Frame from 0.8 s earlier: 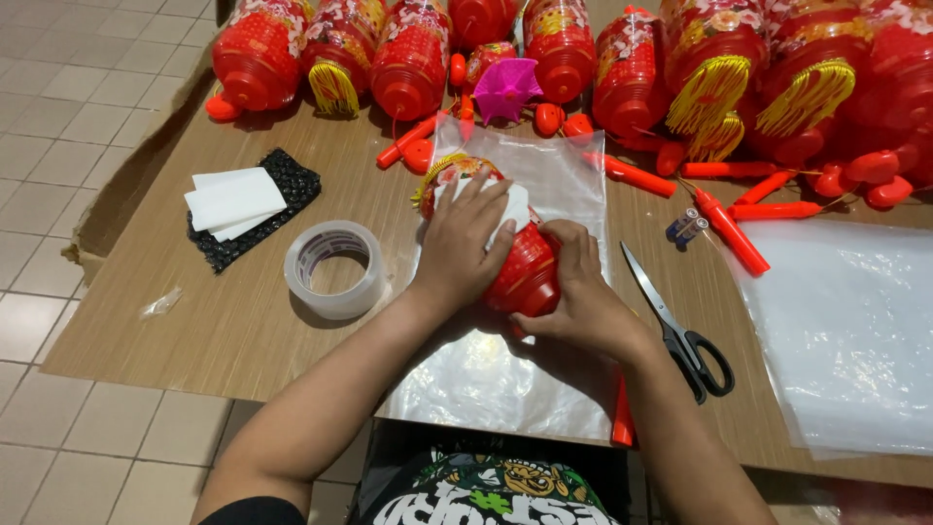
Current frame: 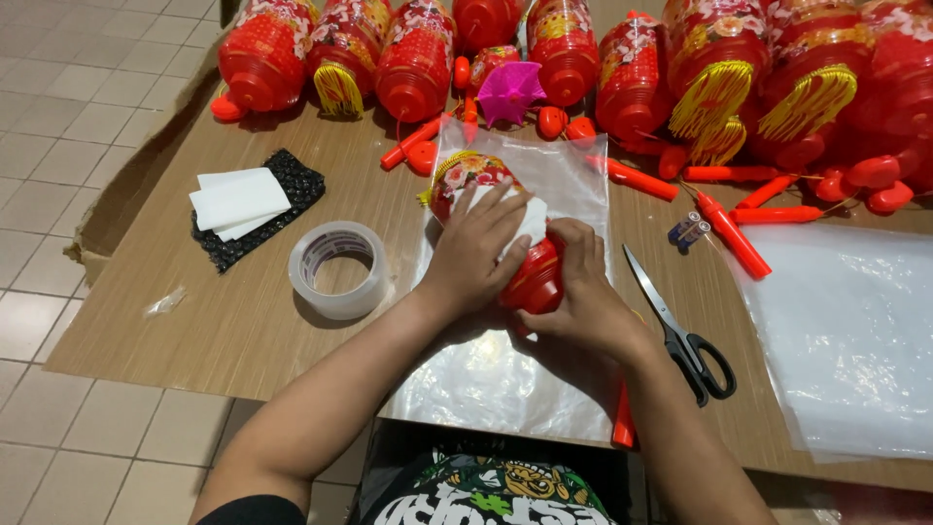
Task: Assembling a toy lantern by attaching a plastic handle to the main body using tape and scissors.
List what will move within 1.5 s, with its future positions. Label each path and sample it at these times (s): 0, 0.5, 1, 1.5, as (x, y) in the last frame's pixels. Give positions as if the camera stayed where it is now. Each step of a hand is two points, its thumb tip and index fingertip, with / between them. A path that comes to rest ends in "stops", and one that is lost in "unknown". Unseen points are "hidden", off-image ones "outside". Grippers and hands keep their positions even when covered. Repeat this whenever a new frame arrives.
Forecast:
white wiping tissue: (509, 217) (467, 181) (493, 205) (497, 212)
left hand: (531, 241)/(531, 209) (488, 199)/(483, 172) (517, 227)/(514, 198) (522, 235)/(520, 207)

